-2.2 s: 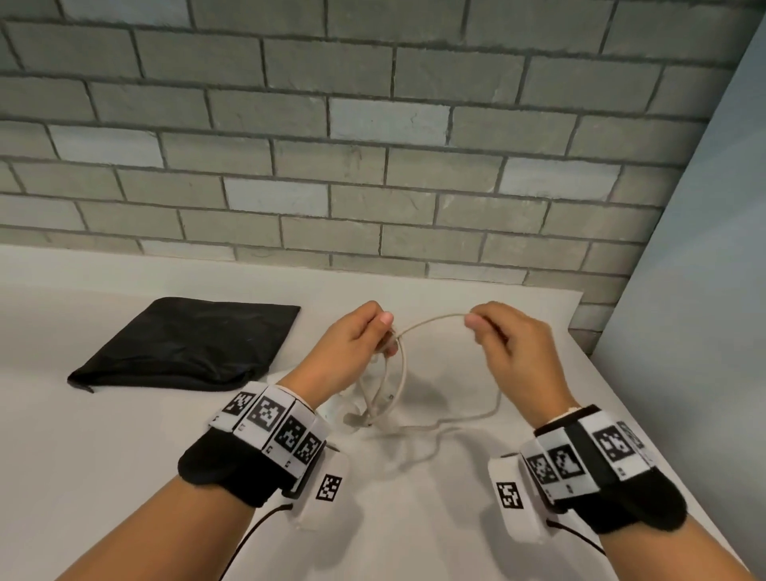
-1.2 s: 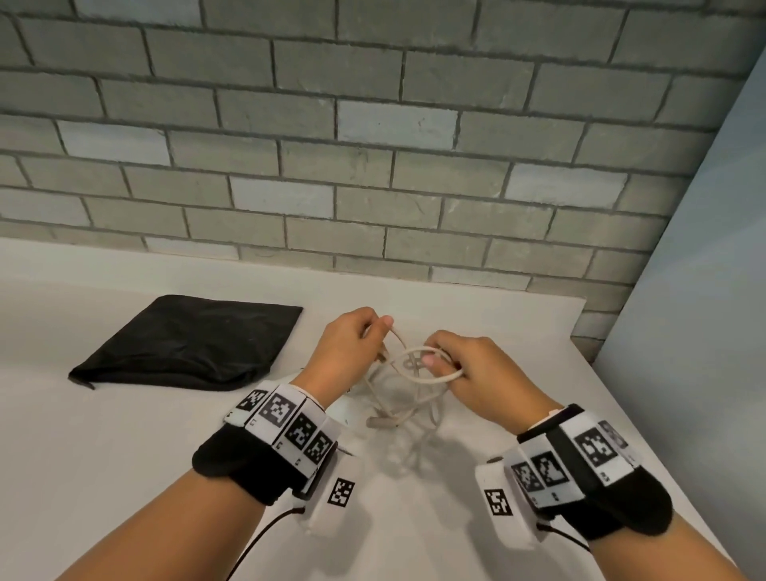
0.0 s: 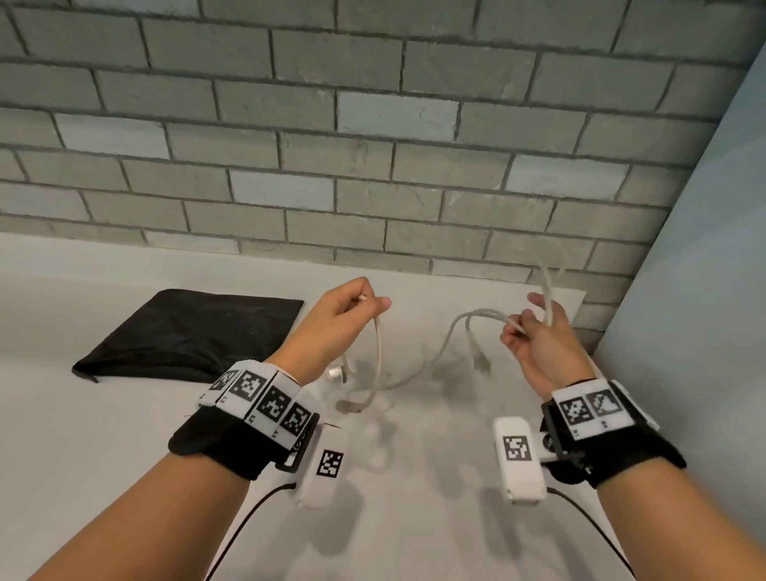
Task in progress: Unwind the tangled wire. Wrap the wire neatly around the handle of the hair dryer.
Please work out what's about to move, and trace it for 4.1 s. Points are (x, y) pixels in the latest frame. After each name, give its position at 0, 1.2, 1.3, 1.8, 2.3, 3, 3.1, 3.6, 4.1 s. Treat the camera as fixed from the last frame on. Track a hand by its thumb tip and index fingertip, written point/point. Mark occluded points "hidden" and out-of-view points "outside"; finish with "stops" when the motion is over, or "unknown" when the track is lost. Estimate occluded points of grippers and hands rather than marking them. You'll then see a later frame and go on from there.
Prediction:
white hair dryer with cord: (340, 383) (347, 402) (360, 422) (355, 404) (362, 430) (393, 434) (386, 434) (362, 389) (377, 423)
left hand: (390, 296)/(369, 314) (342, 238)/(331, 281) (351, 241)/(343, 284) (360, 252)/(405, 248) (398, 272)/(438, 262) (423, 296)/(462, 288) (427, 291)/(450, 277) (392, 280)/(407, 246) (425, 307)/(414, 361)
right hand: (520, 313)/(525, 293) (468, 256)/(449, 263) (452, 290)/(437, 294) (391, 357)/(385, 367) (393, 341)/(402, 355) (405, 313)/(386, 313) (402, 335)/(381, 333) (415, 365)/(430, 368) (406, 304)/(397, 300)

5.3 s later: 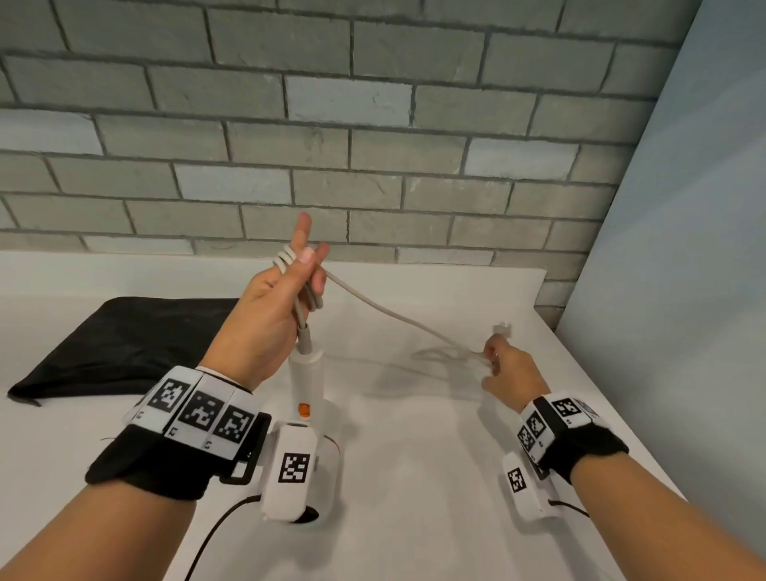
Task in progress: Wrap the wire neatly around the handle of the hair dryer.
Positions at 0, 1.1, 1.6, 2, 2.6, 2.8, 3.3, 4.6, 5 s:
white hair dryer with cord: (309, 395) (337, 402) (318, 408) (342, 424) (310, 401) (296, 389) (302, 384) (318, 389) (320, 403)
left hand: (316, 244)/(336, 273) (367, 263)/(398, 301) (341, 267)/(375, 285) (381, 282)/(399, 320) (308, 250)/(343, 254) (281, 237)/(311, 236) (287, 239)/(314, 235) (343, 259)/(356, 285) (361, 283)/(355, 324)
right hand: (490, 376)/(482, 362) (357, 286)/(340, 300) (378, 340)/(369, 339) (385, 255)/(369, 246) (375, 394)/(377, 391) (405, 384)/(406, 384) (436, 352)/(443, 339) (412, 307)/(410, 260) (365, 276)/(363, 278)

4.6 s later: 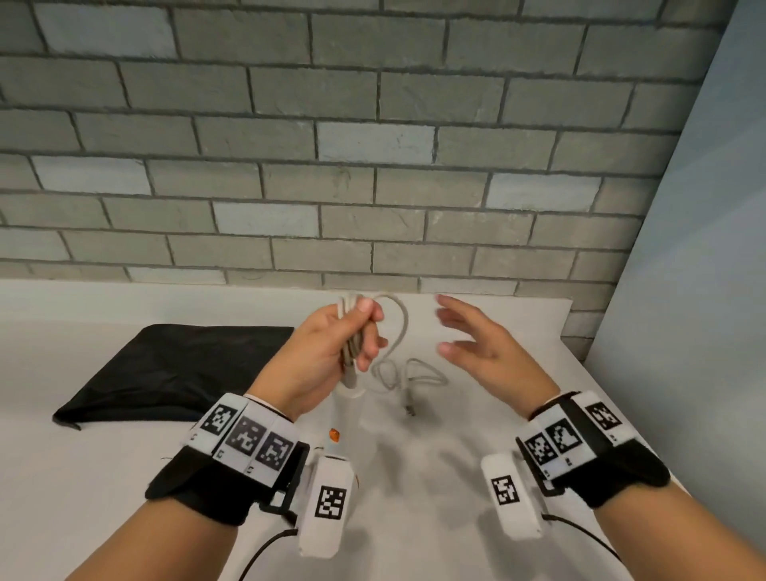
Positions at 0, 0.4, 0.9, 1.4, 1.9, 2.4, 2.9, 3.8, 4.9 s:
white hair dryer with cord: (347, 425) (350, 440) (345, 439) (357, 455) (355, 449) (353, 446) (352, 449) (342, 428) (353, 443)
left hand: (373, 296)/(385, 322) (392, 323)/(386, 363) (371, 302)/(385, 320) (417, 370)/(401, 392) (384, 313)/(381, 340) (373, 302)/(387, 322) (364, 301)/(391, 306) (313, 281)/(342, 291) (361, 303)/(376, 325)
right hand: (438, 342)/(436, 295) (393, 313)/(391, 315) (369, 400)/(347, 404) (382, 344)/(370, 348) (425, 311)/(416, 305) (385, 338)/(373, 310) (386, 451)/(387, 404) (511, 371)/(510, 366) (392, 297)/(379, 288)

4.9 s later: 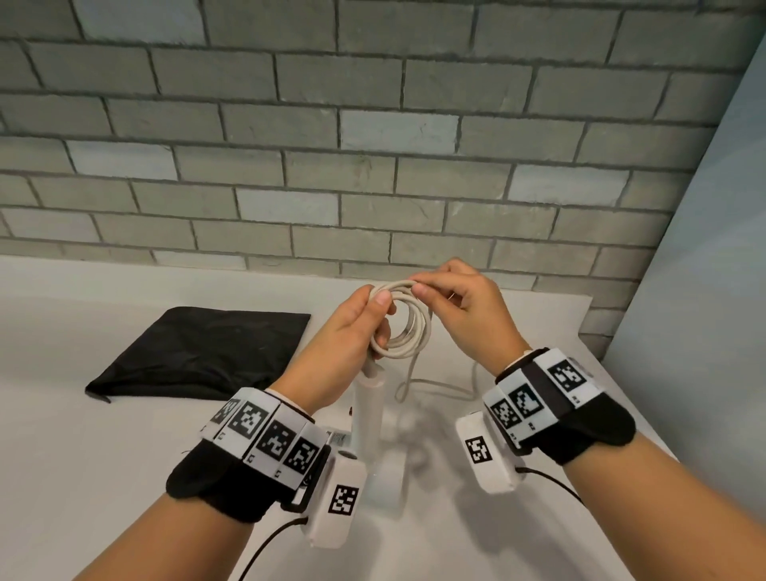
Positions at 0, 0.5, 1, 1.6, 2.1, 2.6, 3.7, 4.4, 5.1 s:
left hand: (383, 289)/(396, 312) (390, 289)/(392, 310) (405, 292)/(401, 305) (368, 278)/(370, 291) (379, 287)/(380, 299) (378, 288)/(374, 300) (382, 288)/(384, 308) (374, 288)/(381, 297) (397, 301)/(400, 314)
right hand: (413, 285)/(400, 275) (409, 322)/(397, 300) (403, 333)/(395, 301) (511, 347)/(509, 343) (513, 375)/(513, 386) (406, 350)/(402, 368) (425, 334)/(417, 333) (409, 318)/(398, 300) (393, 341)/(402, 296)

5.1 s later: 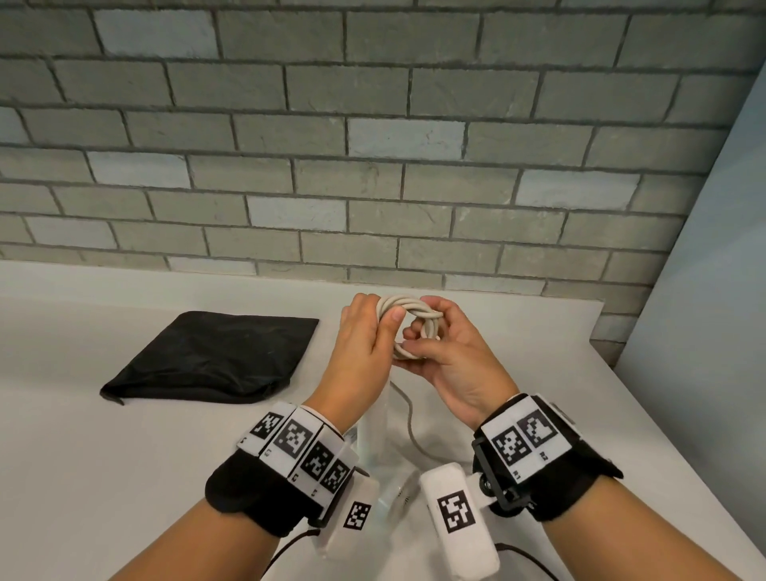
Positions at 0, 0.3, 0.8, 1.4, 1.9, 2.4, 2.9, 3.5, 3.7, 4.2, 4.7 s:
white hair dryer with cord: (375, 437) (376, 443) (373, 424) (385, 439) (369, 416) (377, 428) stops
left hand: (402, 306)/(404, 319) (393, 305)/(390, 316) (368, 290)/(370, 297) (402, 297)/(397, 312) (355, 286)/(358, 292) (379, 289)/(382, 300) (367, 290)/(379, 313) (376, 292)/(384, 315) (360, 286)/(370, 313) (366, 287)/(390, 303) (356, 288)/(401, 306)
right hand: (397, 345)/(406, 301) (422, 385)/(413, 350) (498, 389)/(498, 377) (406, 349)/(400, 353) (471, 423)/(468, 431) (449, 358)/(440, 334) (394, 358)/(394, 356) (396, 343)/(378, 329) (393, 335)/(379, 345) (395, 380)/(412, 403) (397, 365)/(384, 364)

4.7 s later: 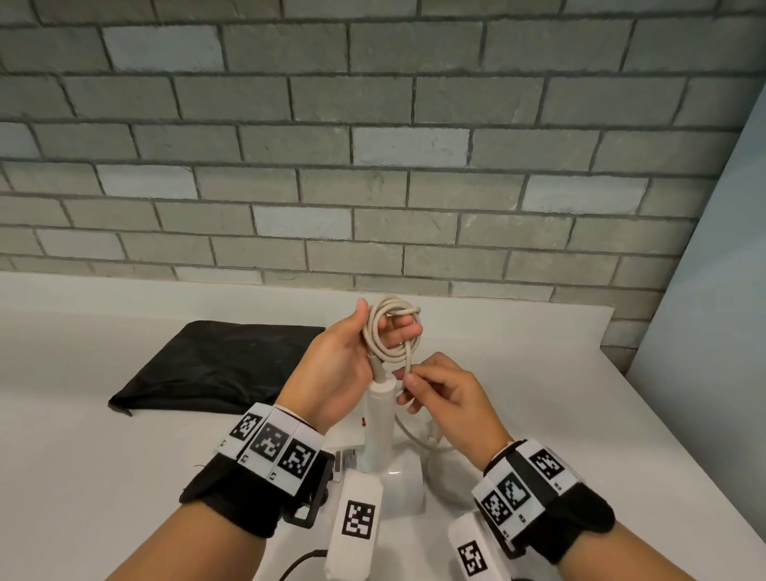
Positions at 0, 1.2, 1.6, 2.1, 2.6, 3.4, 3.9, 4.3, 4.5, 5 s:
left hand: (363, 299)/(409, 318) (378, 293)/(387, 315) (385, 293)/(404, 326) (393, 294)/(396, 303) (410, 315)/(417, 311) (439, 379)/(441, 315) (414, 351)/(427, 302) (435, 340)/(436, 331) (420, 339)/(431, 332) (429, 333)/(427, 327)
right hand: (405, 377)/(392, 376) (407, 346)/(414, 340) (403, 343)/(407, 326) (408, 345)/(411, 326) (413, 347)/(421, 312) (432, 345)/(427, 348) (433, 360)/(434, 360) (479, 304)/(477, 319) (468, 290)/(462, 296) (542, 239)/(533, 291)

